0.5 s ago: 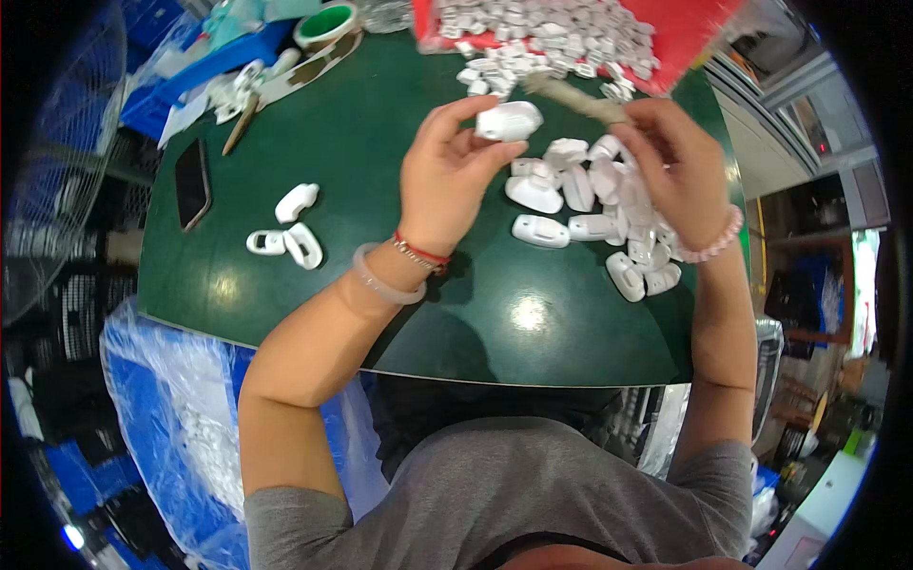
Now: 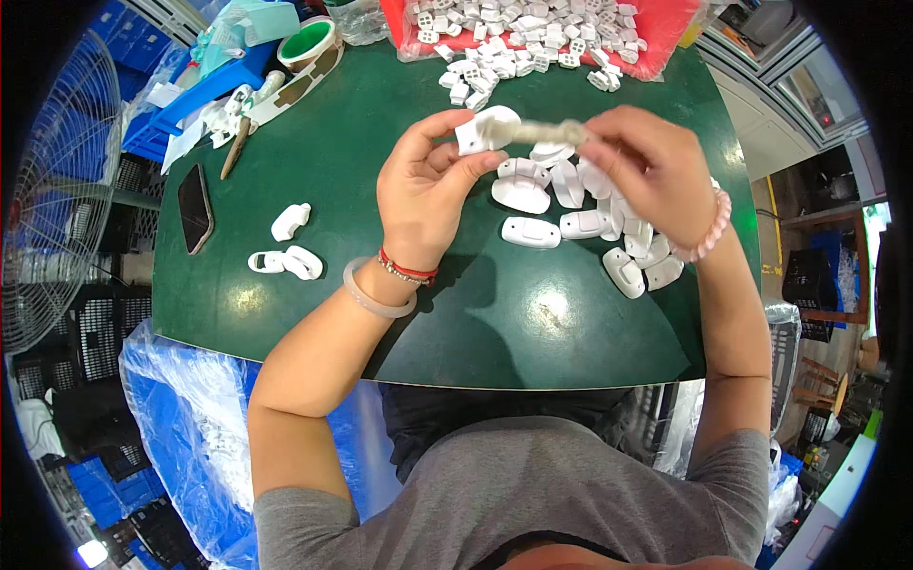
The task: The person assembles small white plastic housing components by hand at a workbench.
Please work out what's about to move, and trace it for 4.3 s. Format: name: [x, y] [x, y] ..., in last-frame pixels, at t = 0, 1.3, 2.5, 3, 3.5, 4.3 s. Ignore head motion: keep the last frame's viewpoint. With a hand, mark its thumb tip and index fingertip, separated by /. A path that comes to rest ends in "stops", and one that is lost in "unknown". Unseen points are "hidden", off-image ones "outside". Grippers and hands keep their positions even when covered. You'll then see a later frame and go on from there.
white plastic housing shell: [485, 130] [421, 128] hidden hidden hidden hidden
tape-wrapped beige stick tool: [539, 133] [501, 82] hidden [575, 112] stops
white plastic housing shell with opening: [291, 221] [291, 221] [291, 221] [291, 221] [296, 214] [483, 123]
left hand: [487, 155]/[467, 112] [408, 135]/[403, 119] [492, 165]/[491, 137] [498, 182]/[513, 158] [300, 210]/[281, 183] [453, 122]/[473, 97]
right hand: [589, 142]/[594, 133] [546, 103]/[558, 104] [476, 521]/[481, 520] [621, 124]/[625, 119] [620, 99]/[618, 91] [542, 119]/[530, 98]

